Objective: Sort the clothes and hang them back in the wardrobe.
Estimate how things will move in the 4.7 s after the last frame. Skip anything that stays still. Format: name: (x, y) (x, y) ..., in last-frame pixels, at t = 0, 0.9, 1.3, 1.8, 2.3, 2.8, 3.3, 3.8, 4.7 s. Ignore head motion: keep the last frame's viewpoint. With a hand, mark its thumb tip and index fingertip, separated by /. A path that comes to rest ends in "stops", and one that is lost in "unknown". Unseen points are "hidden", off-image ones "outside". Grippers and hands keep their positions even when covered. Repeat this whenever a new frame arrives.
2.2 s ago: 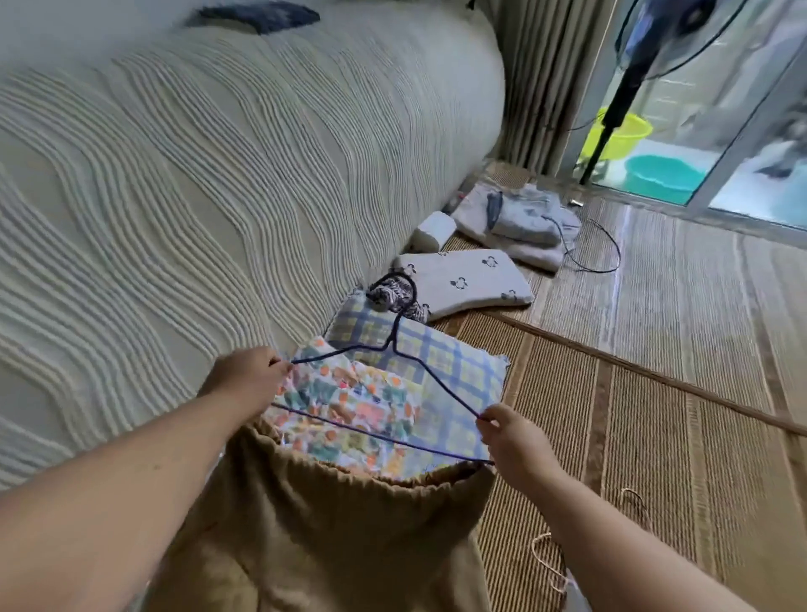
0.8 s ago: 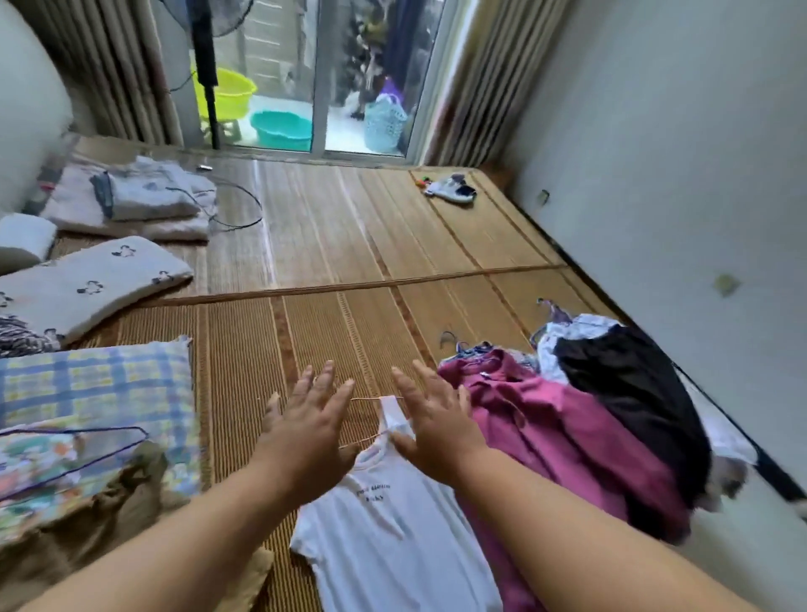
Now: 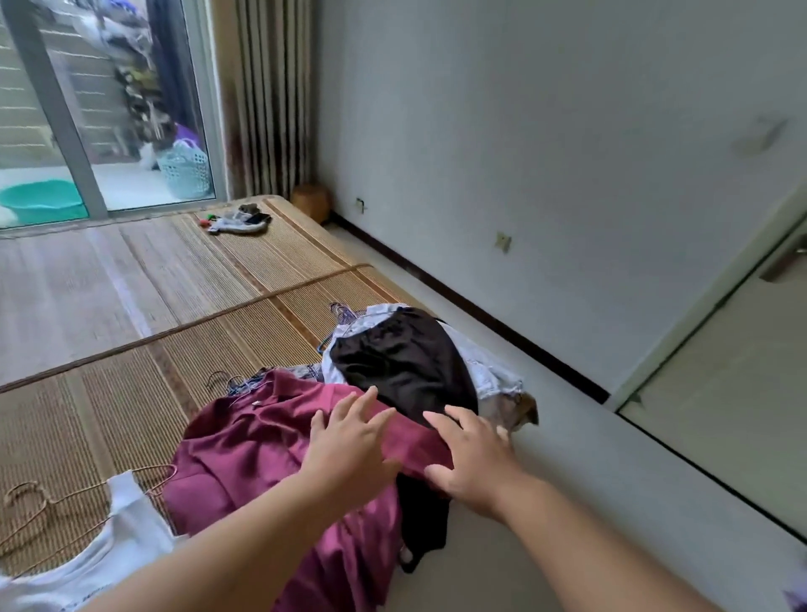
dark brown trousers on wire hanger: (406, 366) (406, 366) (406, 366) (404, 377) (405, 366) (450, 303) (496, 243) (508, 205) (430, 213)
left hand: (400, 453)/(396, 398) (413, 303)/(402, 289) (411, 316)/(394, 308) (356, 339)/(340, 333) (364, 325)/(360, 326) (428, 233)/(434, 229) (498, 166)/(502, 165) (514, 134)/(515, 132) (438, 151)/(438, 148)
right hand: (424, 461)/(425, 402) (458, 295)/(451, 279) (441, 292)/(428, 280) (396, 319)/(394, 305) (416, 294)/(409, 295) (492, 219)/(487, 218) (552, 168)/(545, 166) (559, 130)/(552, 128) (456, 132)/(451, 131)

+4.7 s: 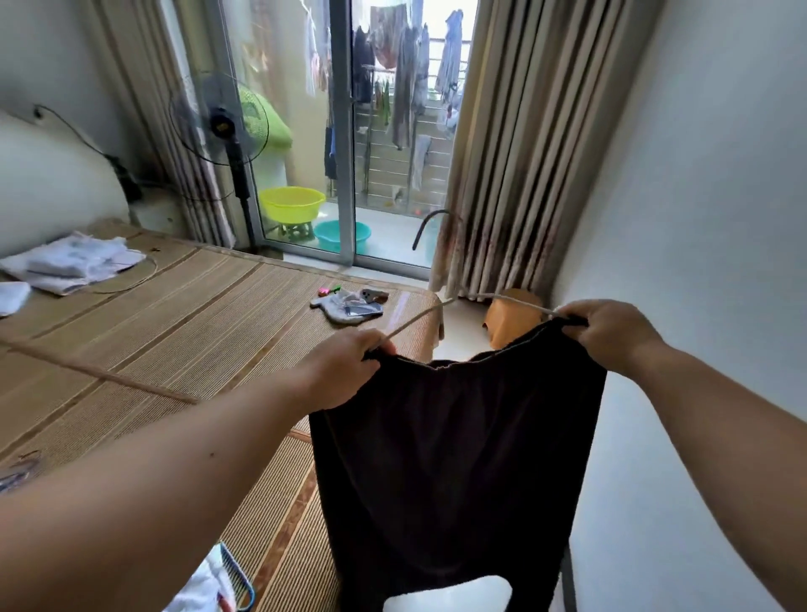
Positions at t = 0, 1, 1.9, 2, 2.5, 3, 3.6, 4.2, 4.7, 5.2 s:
dark brown trousers on wire hanger: (454, 467) (313, 363) (260, 399) (263, 402) (268, 432) stops
white button-up jacket on hanger: (204, 587) (204, 587) (204, 587) (204, 587) (204, 587) (204, 587) (204, 587) outside outside outside
left hand: (375, 360)/(394, 353) (241, 364)/(240, 341) (189, 425)/(185, 419) (190, 433)/(184, 425) (239, 431)/(205, 430) (223, 440)/(189, 434) outside (144, 595)/(107, 590) outside outside
right hand: (561, 329)/(547, 318) (339, 301)/(329, 300) (261, 360)/(248, 358) (262, 366)/(247, 364) (271, 396)/(255, 374) (226, 407)/(209, 403) (133, 575)/(133, 547) (152, 532)/(155, 531) outside outside

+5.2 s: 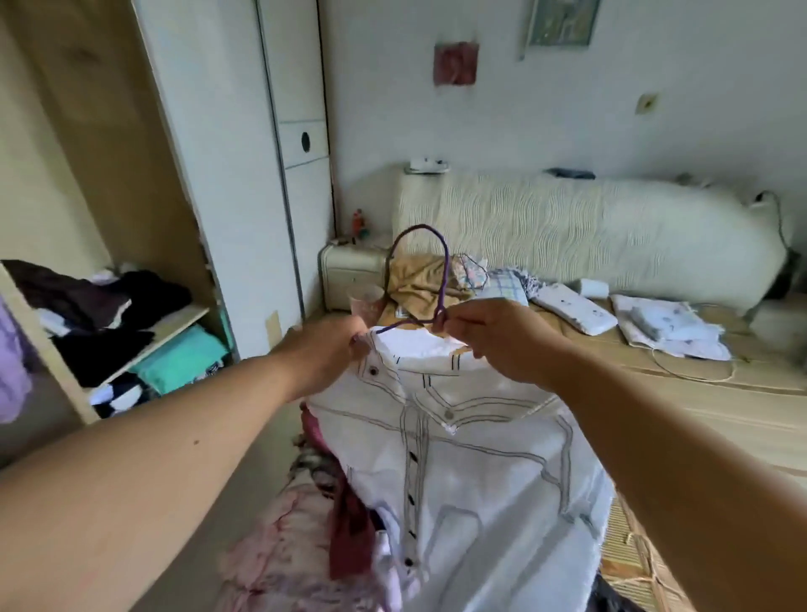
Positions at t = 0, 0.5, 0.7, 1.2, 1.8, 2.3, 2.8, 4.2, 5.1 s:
white button-up jacket on hanger: (467, 473) (350, 389) (267, 400) (62, 446) (161, 371) (224, 308) (256, 285) (414, 409) (377, 402)
left hand: (371, 333)/(363, 345) (151, 243)/(142, 248) (14, 261)/outside outside (41, 272)/(38, 286) (180, 218)/(169, 221) (252, 211)/(244, 213) (457, 369)/(455, 377) (440, 396)/(467, 387)
right hand: (441, 326)/(431, 338) (354, 223)/(362, 243) (215, 247)/(244, 268) outside/(17, 330) (140, 261)/(143, 269) (247, 247)/(233, 247) (276, 252)/(274, 262) (454, 427)/(447, 426) (428, 422)/(456, 440)

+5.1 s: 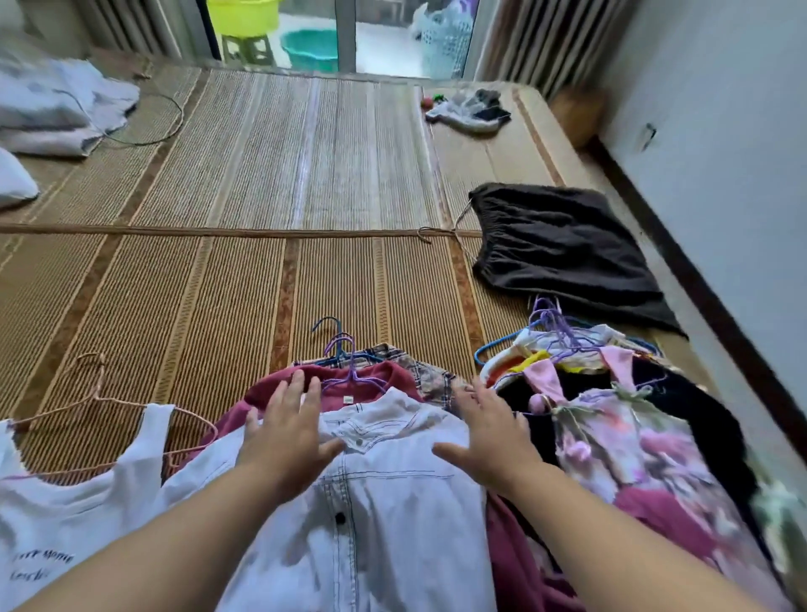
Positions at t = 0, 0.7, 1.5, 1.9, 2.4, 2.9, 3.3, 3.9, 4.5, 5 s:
magenta collared shirt: (340, 385) (340, 385) (557, 568) outside (377, 370) stops
pink floral dress on hanger: (643, 473) (643, 473) (643, 473) (643, 473) (643, 473) (628, 493) (607, 483) (777, 516) outside outside
left hand: (347, 426)/(313, 368) (665, 546)/(640, 472) (615, 592)/(617, 521) outside (716, 590)/(671, 584) (587, 398)/(561, 368) (548, 399)/(525, 373) (767, 375)/(746, 394) outside outside
right hand: (432, 437)/(456, 376) outside/(800, 509) (658, 531)/(629, 491) (641, 548)/(611, 512) (682, 528)/(649, 494) (658, 387)/(646, 376) (619, 361)/(626, 367) outside outside outside

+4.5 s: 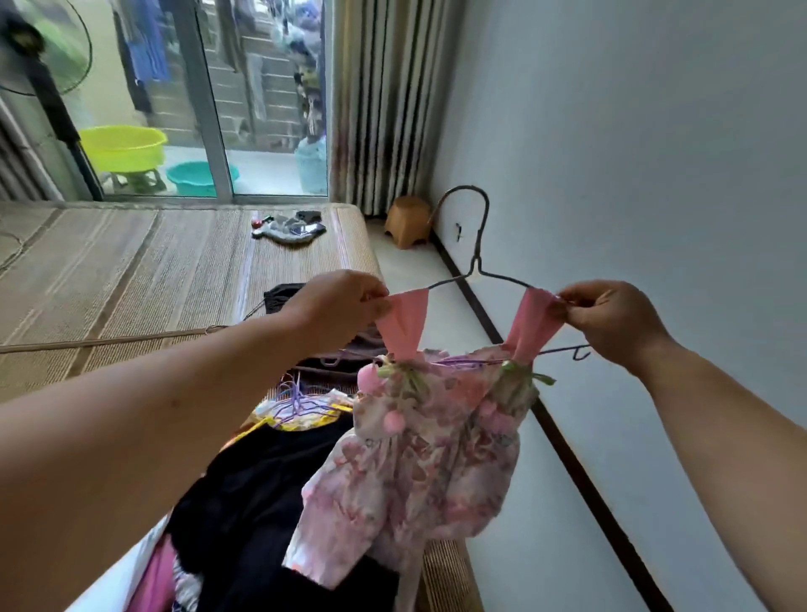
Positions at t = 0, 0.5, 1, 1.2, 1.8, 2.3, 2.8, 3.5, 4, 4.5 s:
pink floral dress on hanger: (422, 448) (599, 404) (593, 374) (533, 351) (417, 284) (341, 287) (314, 330) (346, 321) stops
left hand: (392, 300)/(389, 304) (591, 306)/(581, 317) (552, 302)/(548, 311) (502, 287)/(497, 287) (383, 260)/(383, 244) (269, 282)/(266, 282) (250, 335)/(239, 334) (290, 350)/(264, 348) (322, 477)/(287, 472) (325, 445)/(298, 440)
right hand: (547, 303)/(542, 302) (700, 285)/(690, 285) (621, 264)/(616, 266) (565, 246)/(559, 248) (408, 209)/(405, 211) (281, 229)/(279, 233) (253, 287)/(261, 290) (290, 330)/(269, 321) (319, 412)/(294, 397) (327, 413)/(327, 415)

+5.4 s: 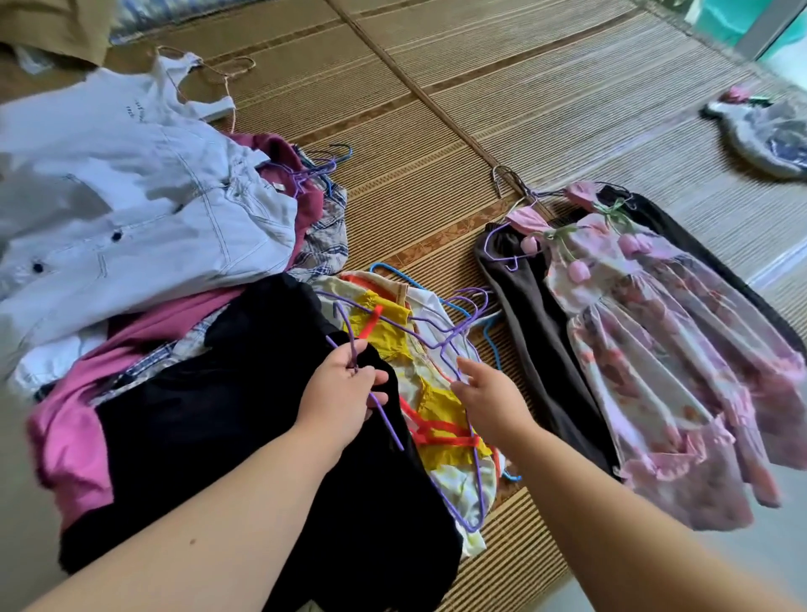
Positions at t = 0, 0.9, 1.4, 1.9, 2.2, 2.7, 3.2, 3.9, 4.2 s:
black top on purple hanger: (258, 442) (196, 579) outside outside outside outside outside outside (293, 543)
white camisole with red trim on hanger: (422, 410) (338, 432) (97, 565) (256, 485) (737, 587) hidden hidden (137, 530) (512, 347)
left hand: (368, 364)/(367, 337) (143, 426)/(164, 389) unknown
right hand: (452, 380)/(455, 360) (328, 319)/(341, 361) unknown

